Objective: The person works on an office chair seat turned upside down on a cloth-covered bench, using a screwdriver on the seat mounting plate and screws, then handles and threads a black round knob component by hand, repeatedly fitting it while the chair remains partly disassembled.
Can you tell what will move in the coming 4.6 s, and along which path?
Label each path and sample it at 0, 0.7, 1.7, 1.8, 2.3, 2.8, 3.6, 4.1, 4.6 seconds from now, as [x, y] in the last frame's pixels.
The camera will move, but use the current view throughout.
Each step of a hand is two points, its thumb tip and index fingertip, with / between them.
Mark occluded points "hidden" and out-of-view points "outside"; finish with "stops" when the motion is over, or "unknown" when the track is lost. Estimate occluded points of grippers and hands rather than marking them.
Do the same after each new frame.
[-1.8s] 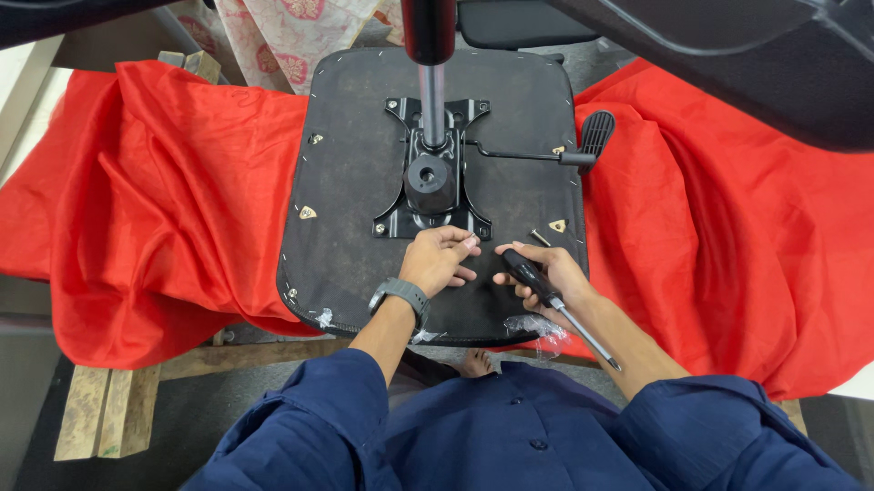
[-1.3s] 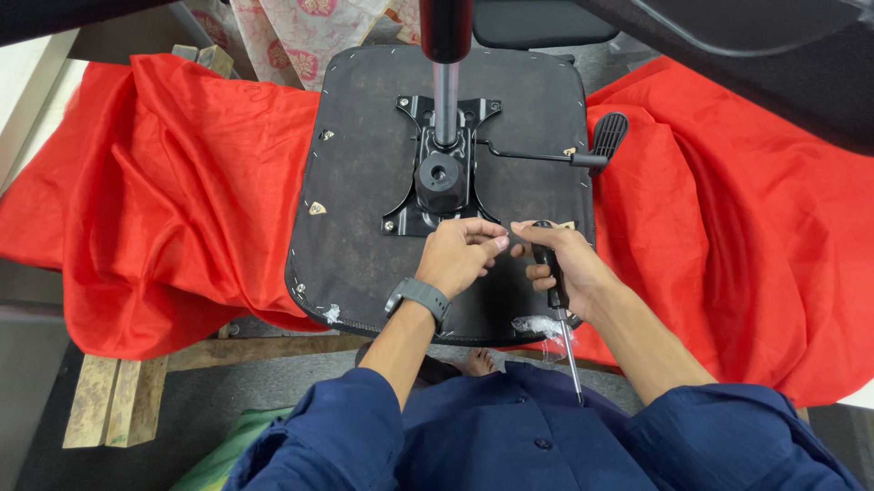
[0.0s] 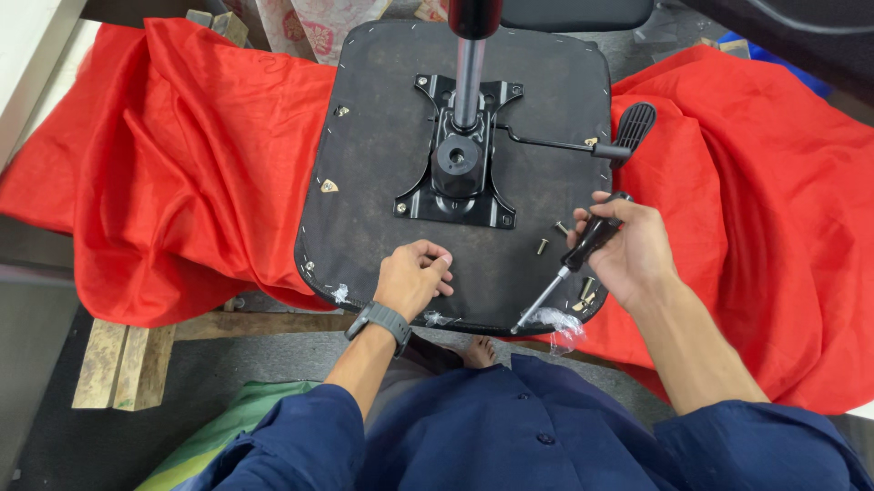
black-handled screwdriver: [571, 263] [482, 185] [427, 143] [420, 138] [402, 138] [398, 134] [411, 137] [406, 144] [408, 145]
left hand: [446, 257]/[447, 258] [403, 215]/[384, 191] [403, 221]/[395, 203] stops
right hand: [602, 205]/[600, 195] [468, 177]/[497, 158] [387, 144]/[426, 120] [375, 137]/[414, 111] [375, 150]/[378, 99] [384, 142]/[380, 95] [382, 142]/[411, 107] [382, 153]/[386, 110] [400, 146]/[389, 120]

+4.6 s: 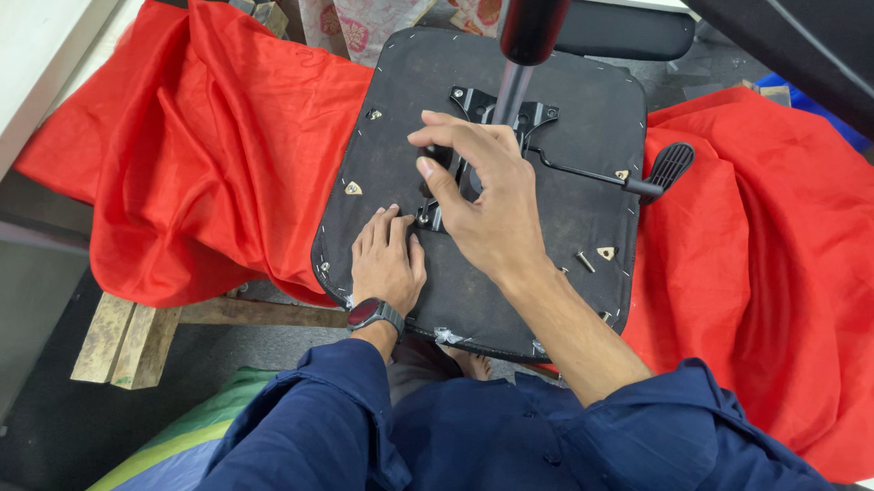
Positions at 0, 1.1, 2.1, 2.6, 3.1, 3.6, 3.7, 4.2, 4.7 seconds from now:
black-handled screwdriver: [433, 170] [435, 178] [430, 181] [427, 188] [422, 191] [435, 185] [436, 185] [444, 160] [426, 169]
left hand: [414, 238]/[408, 218] [416, 239]/[409, 218] [422, 242]/[417, 211] [430, 248]/[408, 202] [449, 279]/[409, 199] [449, 279]/[407, 200] [449, 279]/[408, 201] [448, 259]/[404, 201] [443, 246]/[406, 200]
right hand: [424, 171]/[417, 144] [431, 172]/[429, 136] [428, 187]/[418, 143] [411, 196]/[413, 160] [412, 199]/[403, 164] [422, 194]/[419, 158] [427, 187]/[421, 151] [430, 164]/[441, 105] [423, 168]/[407, 120]

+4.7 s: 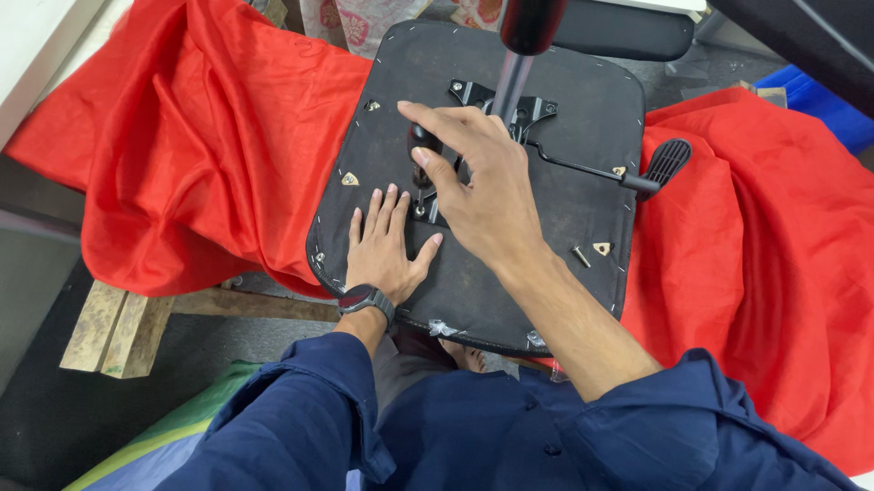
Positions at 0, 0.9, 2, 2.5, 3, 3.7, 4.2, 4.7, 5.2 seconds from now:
right hand: [420, 157]/[405, 108] [419, 156]/[419, 119] [405, 150]/[409, 107] [411, 155]/[416, 123] [389, 161]/[396, 119] [401, 144]/[420, 114] [431, 141]/[418, 110] [407, 147]/[432, 117] [423, 149]/[415, 111]

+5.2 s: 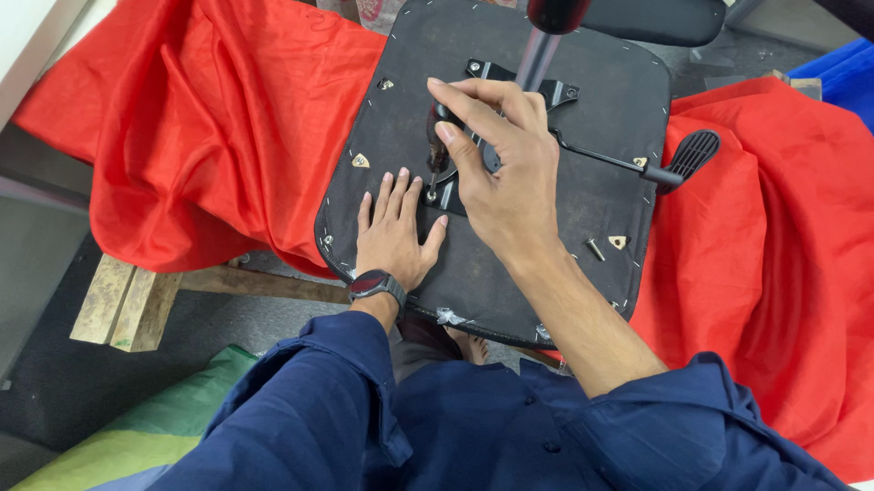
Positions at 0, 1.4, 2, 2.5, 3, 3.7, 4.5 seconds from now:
black-handled screwdriver: [438, 147] [441, 148] [441, 144] [455, 139] [437, 146] [454, 140] [438, 143]
right hand: [440, 131]/[433, 90] [439, 140]/[440, 96] [437, 143]/[436, 103] [440, 133]/[467, 107] [427, 139]/[428, 99] [428, 138]/[447, 106] [441, 138]/[432, 92]

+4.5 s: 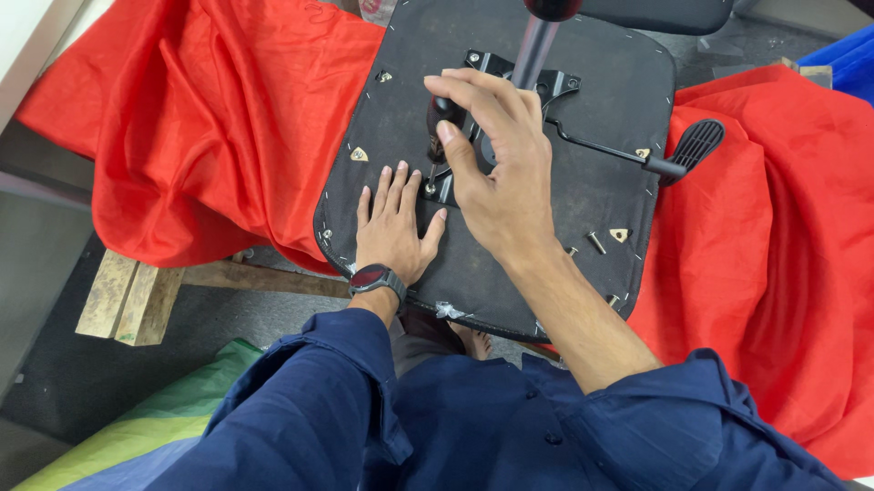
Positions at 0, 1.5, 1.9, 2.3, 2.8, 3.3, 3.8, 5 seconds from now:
black-handled screwdriver: [438, 139] [433, 139] [437, 137] [441, 133] [432, 138] [439, 146] [519, 158] [500, 164]
left hand: [443, 215]/[413, 171] [443, 214]/[413, 171] [443, 215]/[413, 171] [443, 214]/[414, 172] [444, 214]/[415, 171] [444, 214]/[415, 171] [441, 210]/[413, 169] [414, 195]/[421, 172]
right hand: [441, 134]/[431, 87] [433, 133]/[425, 92] [428, 132]/[431, 97] [427, 133]/[434, 79] [436, 136]/[423, 87] [427, 155]/[430, 114] [574, 120]/[600, 89] [503, 149]/[534, 104]

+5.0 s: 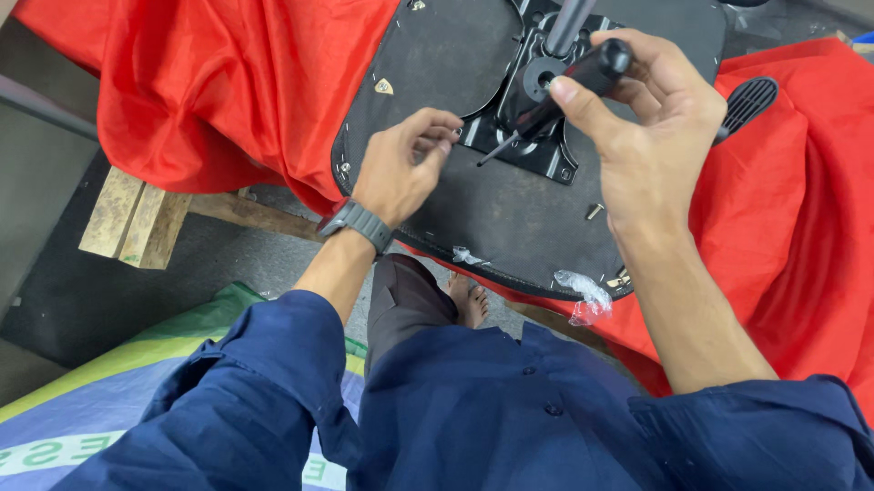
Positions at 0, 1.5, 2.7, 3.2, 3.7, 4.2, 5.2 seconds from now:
black-handled screwdriver: [549, 109] [361, 93] [288, 102] [277, 114] [289, 115] [309, 109] [300, 117]
left hand: [445, 143]/[455, 120] [360, 21]/outside [269, 36]/outside [243, 54]/[210, 24] [283, 57]/[246, 46] [305, 47]/[278, 56] [250, 30]/[272, 60]
right hand: [556, 91]/[596, 44] [489, 232]/[504, 228] [494, 234]/[505, 229] [497, 235]/[507, 227] [498, 234]/[508, 228] [499, 232]/[507, 229] [507, 224]/[510, 227]

